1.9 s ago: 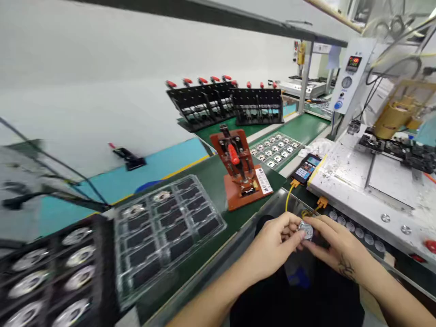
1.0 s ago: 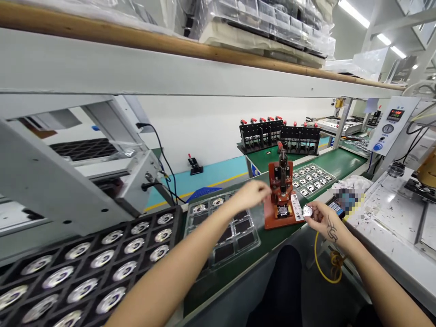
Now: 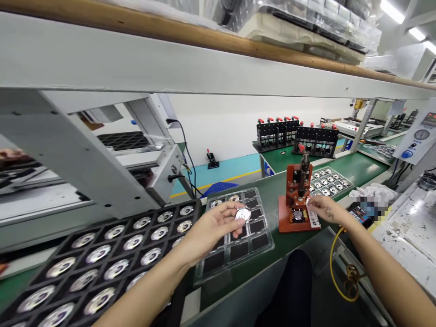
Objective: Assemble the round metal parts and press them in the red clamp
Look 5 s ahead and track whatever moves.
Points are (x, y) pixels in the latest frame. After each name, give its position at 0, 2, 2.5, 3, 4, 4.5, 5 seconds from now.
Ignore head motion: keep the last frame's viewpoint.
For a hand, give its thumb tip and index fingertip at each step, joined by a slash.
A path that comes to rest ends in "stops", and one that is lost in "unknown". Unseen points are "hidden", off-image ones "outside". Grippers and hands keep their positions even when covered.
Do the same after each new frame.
round metal part: (234, 199) (234, 199) (248, 201) (266, 203) outside outside outside
round metal part: hidden hidden hidden outside outside outside (420, 207)
left hand: (249, 218)/(245, 208) (240, 197)/(237, 193) unknown
right hand: (305, 205)/(313, 209) (365, 304)/(357, 287) unknown

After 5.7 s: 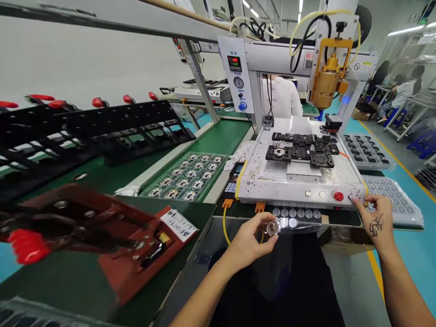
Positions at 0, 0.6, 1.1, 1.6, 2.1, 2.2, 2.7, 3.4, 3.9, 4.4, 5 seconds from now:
round metal part: (272, 227) (286, 231) (290, 229) (266, 242) (261, 251) (260, 253) (259, 256) (257, 252) (248, 254) (229, 266) (159, 256)
small silver disc: hidden hidden (312, 228) (289, 236) (270, 251) (268, 254) (268, 256) (265, 250) (257, 248) (244, 256) (192, 233)
left hand: (273, 239)/(274, 222) (287, 242)/(291, 229) (292, 240)/(293, 228) (268, 242)/(270, 229) (261, 253)/(270, 235) (261, 254)/(269, 236) (264, 257)/(271, 238) (263, 259)/(266, 232) (259, 257)/(259, 249) (243, 259)/(246, 256) (26, 215)/(5, 270)
right hand: (359, 200)/(369, 202) (294, 224)/(290, 221) (315, 229)/(312, 226) (289, 232)/(292, 235) (274, 245)/(280, 251) (270, 248)/(277, 255) (270, 249)/(277, 256) (268, 254)/(266, 255) (257, 251)/(260, 246) (256, 264)/(236, 252) (194, 246)/(190, 230)

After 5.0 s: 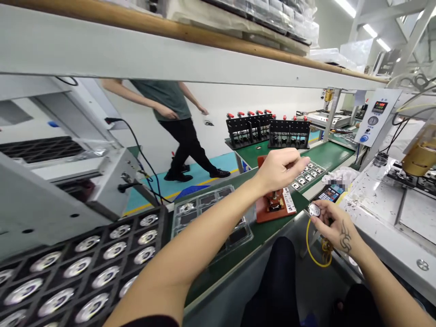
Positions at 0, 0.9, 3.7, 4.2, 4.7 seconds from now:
round metal part: (404, 177) (404, 177) (404, 177) (404, 177) (394, 191)
round metal part: (314, 210) (284, 199) (274, 207) stops
round metal part: (186, 208) (186, 208) (215, 198) (345, 232) outside
small silver disc: (314, 210) (284, 199) hidden hidden hidden
left hand: (307, 164)/(289, 178) (273, 207)/(272, 208) (218, 201)/(215, 201) (344, 236)/(350, 239) (396, 198)/(398, 186)
right hand: (313, 218)/(313, 207) (283, 205)/(283, 199) (331, 243)/(326, 233) (338, 243)/(338, 225) outside

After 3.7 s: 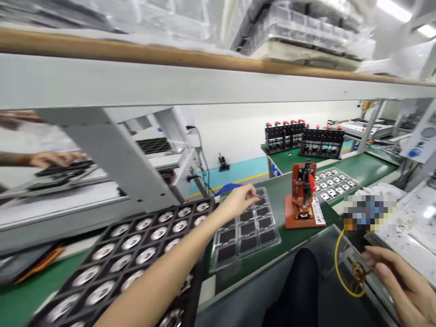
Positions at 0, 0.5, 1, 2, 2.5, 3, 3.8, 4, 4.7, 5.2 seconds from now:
round metal part: hidden outside outside outside (417, 257) (419, 308) (427, 316) (434, 317) (422, 299) (424, 303)
round metal part: (253, 195) (396, 259) outside outside outside stops
small silver disc: hidden hidden hidden hidden hidden hidden outside outside outside (415, 317)
left hand: (257, 199)/(254, 199) (394, 263)/(402, 268) outside (429, 218)/outside (396, 261)/(401, 245) (399, 318)/(411, 310) outside/(420, 319) outside/(427, 316) (412, 300)/(411, 297) (414, 307)/(418, 303)
right hand: (372, 266)/(365, 253) (384, 269)/(383, 247) outside outside outside outside outside outside outside (425, 316)/outside

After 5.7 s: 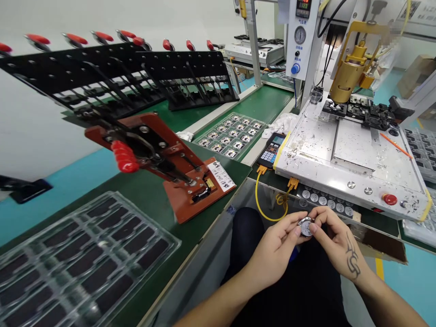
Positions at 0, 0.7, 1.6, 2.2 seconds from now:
round metal part: (306, 226) (300, 214) (265, 205) (234, 180)
small silver disc: (307, 228) (300, 215) (265, 205) (234, 180)
left hand: (305, 227)/(311, 215) (297, 220)/(294, 198) (175, 184)/(182, 184) unknown
right hand: (312, 223)/(314, 233) (301, 215)/(302, 218) (267, 217)/(256, 199) (233, 189)/(231, 176)

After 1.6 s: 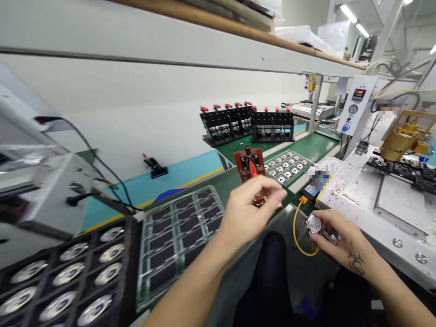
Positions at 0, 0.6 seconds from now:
round metal part: (313, 223) (290, 199)
small silver disc: (313, 223) (290, 199)
right hand: (313, 234)/(308, 216) (289, 205)/(288, 195)

